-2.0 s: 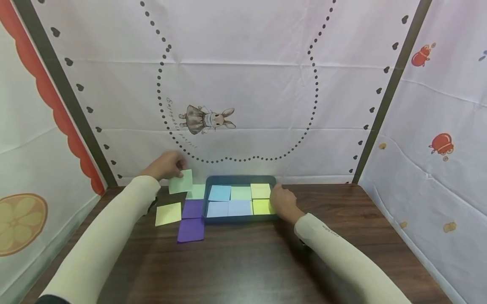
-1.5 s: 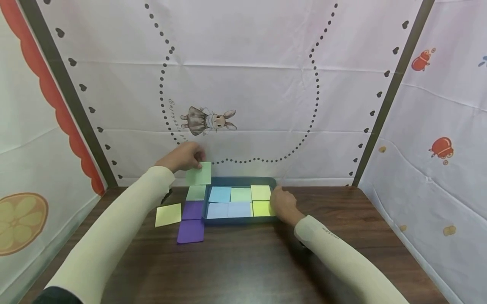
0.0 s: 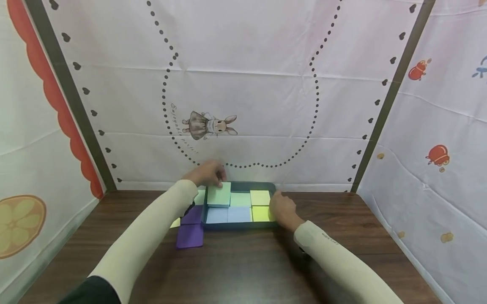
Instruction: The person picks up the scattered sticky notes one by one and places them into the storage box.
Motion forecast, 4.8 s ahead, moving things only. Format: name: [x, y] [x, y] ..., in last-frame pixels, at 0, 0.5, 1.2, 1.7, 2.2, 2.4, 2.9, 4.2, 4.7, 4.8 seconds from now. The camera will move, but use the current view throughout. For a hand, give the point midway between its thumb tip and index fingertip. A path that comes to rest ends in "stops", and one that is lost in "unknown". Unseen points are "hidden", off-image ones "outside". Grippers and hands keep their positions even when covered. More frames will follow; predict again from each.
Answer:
left hand: [213, 184] [214, 188] [213, 189] [215, 189] [214, 189] [213, 187] [202, 179] [191, 194] stops

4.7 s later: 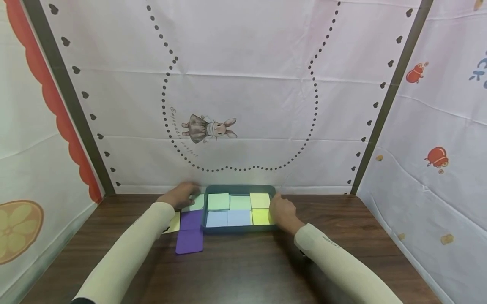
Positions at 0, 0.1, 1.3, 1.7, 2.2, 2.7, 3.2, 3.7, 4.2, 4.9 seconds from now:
light green sticky note pad: [196, 203] [196, 203] [192, 196] [194, 184] [206, 180] [229, 189] [240, 196] [240, 199] [241, 201] [242, 202]
left hand: [189, 198] [189, 198] [184, 185] [186, 175] [198, 170] [220, 178] [232, 186] [233, 189] stops

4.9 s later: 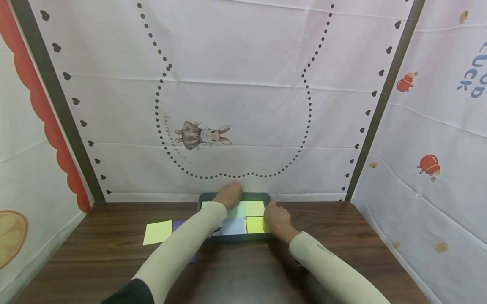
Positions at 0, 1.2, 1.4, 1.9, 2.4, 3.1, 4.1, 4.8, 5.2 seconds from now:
left hand: [231, 195] [223, 200] [219, 201] [209, 200] [195, 201] [170, 202] [148, 221] stops

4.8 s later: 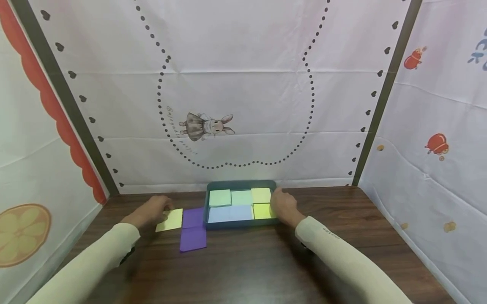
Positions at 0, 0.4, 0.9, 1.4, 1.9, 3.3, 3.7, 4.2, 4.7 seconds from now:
yellow sticky note pad: [170, 220] [170, 220] [167, 215] [163, 213] [174, 204] [210, 188] [221, 188] [232, 187] [244, 187]
left hand: [159, 213] [160, 212] [156, 207] [154, 203] [165, 193] [202, 179] [212, 178] [224, 178] [236, 179]

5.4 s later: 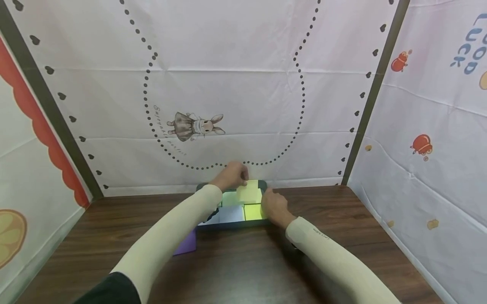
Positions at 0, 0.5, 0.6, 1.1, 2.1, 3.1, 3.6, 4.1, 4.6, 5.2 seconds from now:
left hand: [238, 183] [242, 185] [242, 185] [243, 185] [243, 182] [236, 183] [224, 182] [214, 184] [197, 187] [177, 201]

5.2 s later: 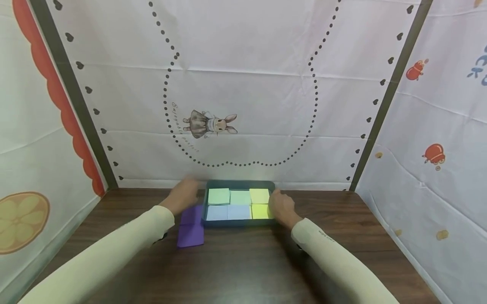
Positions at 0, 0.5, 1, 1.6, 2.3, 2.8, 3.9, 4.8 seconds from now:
purple sticky note pad: [192, 215] [192, 215] [192, 215] [192, 215] [193, 213] [192, 213] [183, 203] [192, 196]
left hand: [188, 196] [184, 201] [185, 205] [186, 206] [184, 206] [182, 204] [175, 192] [183, 185]

